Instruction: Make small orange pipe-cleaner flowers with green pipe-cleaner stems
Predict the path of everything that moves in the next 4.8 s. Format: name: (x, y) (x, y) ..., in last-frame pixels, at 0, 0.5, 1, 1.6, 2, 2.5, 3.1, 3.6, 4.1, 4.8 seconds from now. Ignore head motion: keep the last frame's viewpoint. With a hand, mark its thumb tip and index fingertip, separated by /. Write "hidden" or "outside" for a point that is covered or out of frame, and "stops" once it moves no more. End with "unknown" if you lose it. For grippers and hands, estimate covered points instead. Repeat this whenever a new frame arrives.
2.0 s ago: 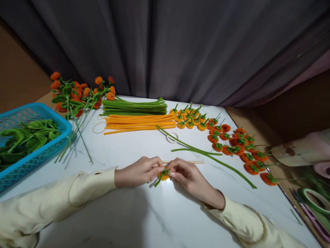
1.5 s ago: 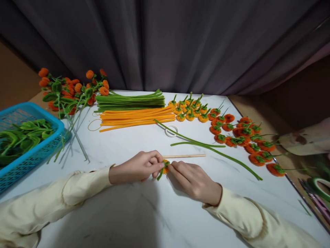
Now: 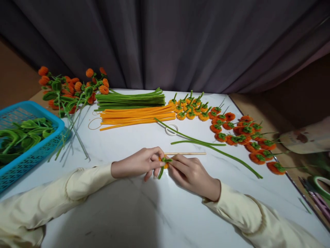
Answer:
small orange pipe-cleaner flower with green stem: (164, 163) (166, 157) (168, 158) (168, 165) (168, 160) (168, 163) (167, 162) (163, 150) (163, 147) (161, 145)
thin wooden stick: (185, 154) (185, 154) (185, 154) (185, 154) (185, 154) (185, 154) (185, 154) (183, 157) (181, 159) (192, 182)
left hand: (168, 162)/(163, 162) (166, 154)/(164, 157) (166, 159)/(173, 150) (166, 168)/(170, 162) (166, 163)/(164, 161) (167, 164)/(166, 159) (167, 165)/(167, 159) (162, 155)/(163, 151) (160, 154)/(165, 150) (158, 153)/(165, 150)
right hand: (172, 166)/(168, 167) (174, 161)/(165, 151) (174, 157)/(174, 151) (172, 161)/(175, 156) (176, 158)/(175, 159) (179, 172)/(169, 171) (180, 169)/(169, 166) (187, 157)/(179, 151) (192, 166)/(183, 167) (171, 155)/(167, 157)

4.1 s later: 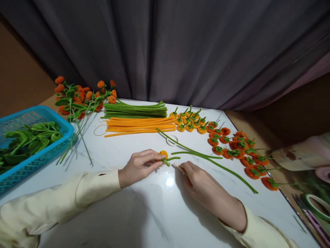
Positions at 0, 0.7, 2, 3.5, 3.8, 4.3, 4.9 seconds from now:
small orange pipe-cleaner flower with green stem: (164, 156) (162, 154) (163, 158) (164, 162) stops
thin wooden stick: (180, 169) (191, 192) (193, 199) (189, 206) (189, 206) (190, 204) (191, 201)
left hand: (161, 163)/(166, 159) (159, 162)/(166, 160) (158, 165)/(164, 162) (162, 169)/(167, 165) (163, 169)/(166, 164) (167, 168)/(165, 162) (163, 169)/(165, 163)
right hand: (191, 177)/(182, 177) (172, 164)/(168, 166) (175, 168)/(171, 169) (171, 177)/(162, 172) (173, 180)/(163, 165) (178, 178)/(163, 161) (172, 174)/(166, 159)

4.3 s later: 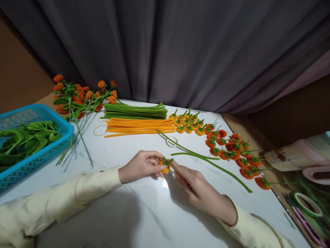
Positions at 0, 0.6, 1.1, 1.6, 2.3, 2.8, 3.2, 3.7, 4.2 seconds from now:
thin wooden stick: (191, 203) (192, 200) (195, 209) (180, 188) (176, 177) (176, 175) (177, 173) (174, 173) (173, 174)
left hand: (168, 168)/(166, 163) (165, 170)/(166, 164) (162, 169)/(167, 166) (164, 173)/(169, 171) (164, 170)/(169, 167) (166, 171)/(169, 167) (166, 170)/(167, 163) (164, 170)/(165, 170) (164, 173)/(168, 172)
right hand: (179, 178)/(164, 161) (174, 174)/(167, 160) (175, 174)/(168, 163) (172, 178)/(164, 170) (170, 173)/(166, 165) (170, 174)/(166, 184) (170, 170)/(167, 180) (167, 172)/(164, 175) (172, 176)/(164, 179)

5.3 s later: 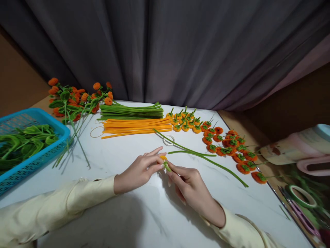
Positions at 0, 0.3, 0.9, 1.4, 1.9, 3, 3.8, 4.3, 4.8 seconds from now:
small orange pipe-cleaner flower with green stem: (163, 161) (164, 162) (161, 165) (161, 168) (157, 157) (163, 167) (165, 168) (166, 170) (165, 173)
thin wooden stick: (171, 169) (173, 167) (171, 168) (172, 169) (173, 162) (199, 171) stops
left hand: (165, 165)/(165, 169) (164, 158)/(168, 154) (164, 158)/(172, 160) (163, 159)/(168, 167) (159, 152)/(165, 155) (167, 162)/(170, 166) (168, 166)/(171, 165) (166, 168)/(173, 165) (166, 169)/(172, 172)
right hand: (168, 170)/(162, 178) (169, 166)/(162, 164) (168, 170)/(161, 160) (169, 172)/(161, 173) (173, 166)/(168, 158) (171, 171)/(165, 164) (173, 170)/(166, 166) (175, 170)/(167, 170) (175, 171)/(167, 170)

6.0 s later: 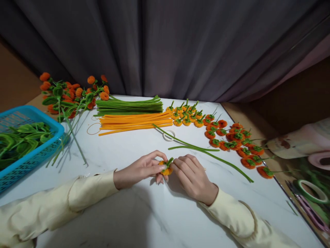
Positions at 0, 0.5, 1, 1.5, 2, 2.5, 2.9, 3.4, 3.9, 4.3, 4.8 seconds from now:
small orange pipe-cleaner flower with green stem: (166, 168) (166, 168) (164, 167) (167, 158) (162, 163) (163, 170) (163, 167) (163, 174) (166, 164) (164, 161) (162, 160)
left hand: (167, 164)/(167, 164) (167, 168)/(166, 168) (164, 171)/(165, 165) (160, 163)/(163, 162) (160, 160)/(161, 166) (161, 163)/(164, 171) (161, 161)/(162, 166) (160, 166)/(164, 174) (163, 168)/(171, 157) (163, 162)/(166, 156) (165, 161)/(163, 156)
right hand: (177, 172)/(167, 167) (178, 171)/(170, 176) (179, 167)/(173, 172) (177, 165)/(169, 166) (173, 168)/(164, 169) (174, 168)/(169, 171) (170, 165)/(168, 169) (169, 172)/(168, 175) (170, 161)/(172, 166) (174, 160)/(168, 163) (171, 165)/(166, 161)

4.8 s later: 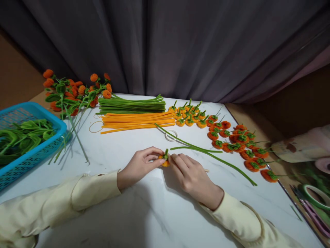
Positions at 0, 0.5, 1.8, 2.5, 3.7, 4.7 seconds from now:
thin wooden stick: (206, 170) (206, 170) hidden hidden hidden (187, 158)
left hand: (167, 161)/(165, 156) (165, 159)/(165, 154) (167, 162)/(167, 160) (167, 160)/(169, 159) (167, 162)/(167, 160) (164, 158)/(159, 151)
right hand: (173, 165)/(168, 161) (174, 162)/(167, 159) (175, 166)/(171, 172) (182, 167)/(169, 169) (177, 168)/(167, 165) (182, 160)/(180, 161)

